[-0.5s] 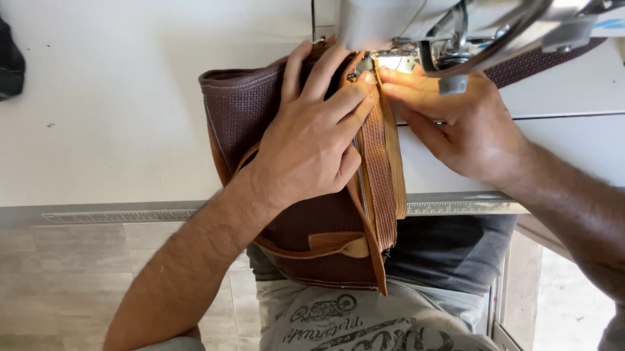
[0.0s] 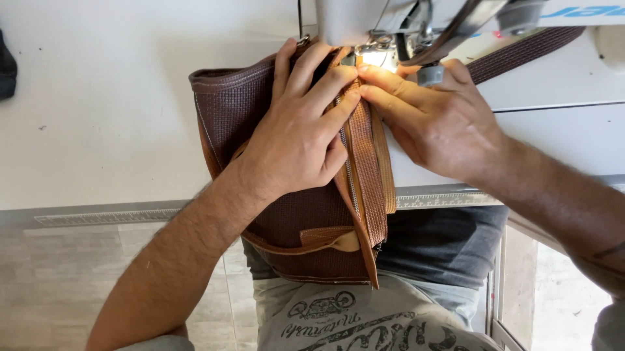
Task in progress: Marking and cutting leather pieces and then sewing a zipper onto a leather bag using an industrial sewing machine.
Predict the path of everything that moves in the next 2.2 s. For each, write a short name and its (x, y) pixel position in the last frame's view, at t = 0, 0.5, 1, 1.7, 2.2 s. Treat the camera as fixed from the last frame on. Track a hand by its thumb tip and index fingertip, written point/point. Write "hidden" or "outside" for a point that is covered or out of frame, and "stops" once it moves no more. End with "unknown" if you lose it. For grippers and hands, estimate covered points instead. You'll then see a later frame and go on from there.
left hand: (334, 132)/(353, 94) (339, 130)/(347, 100) (366, 130)/(328, 69) (362, 118)/(329, 74) (357, 113)/(327, 77)

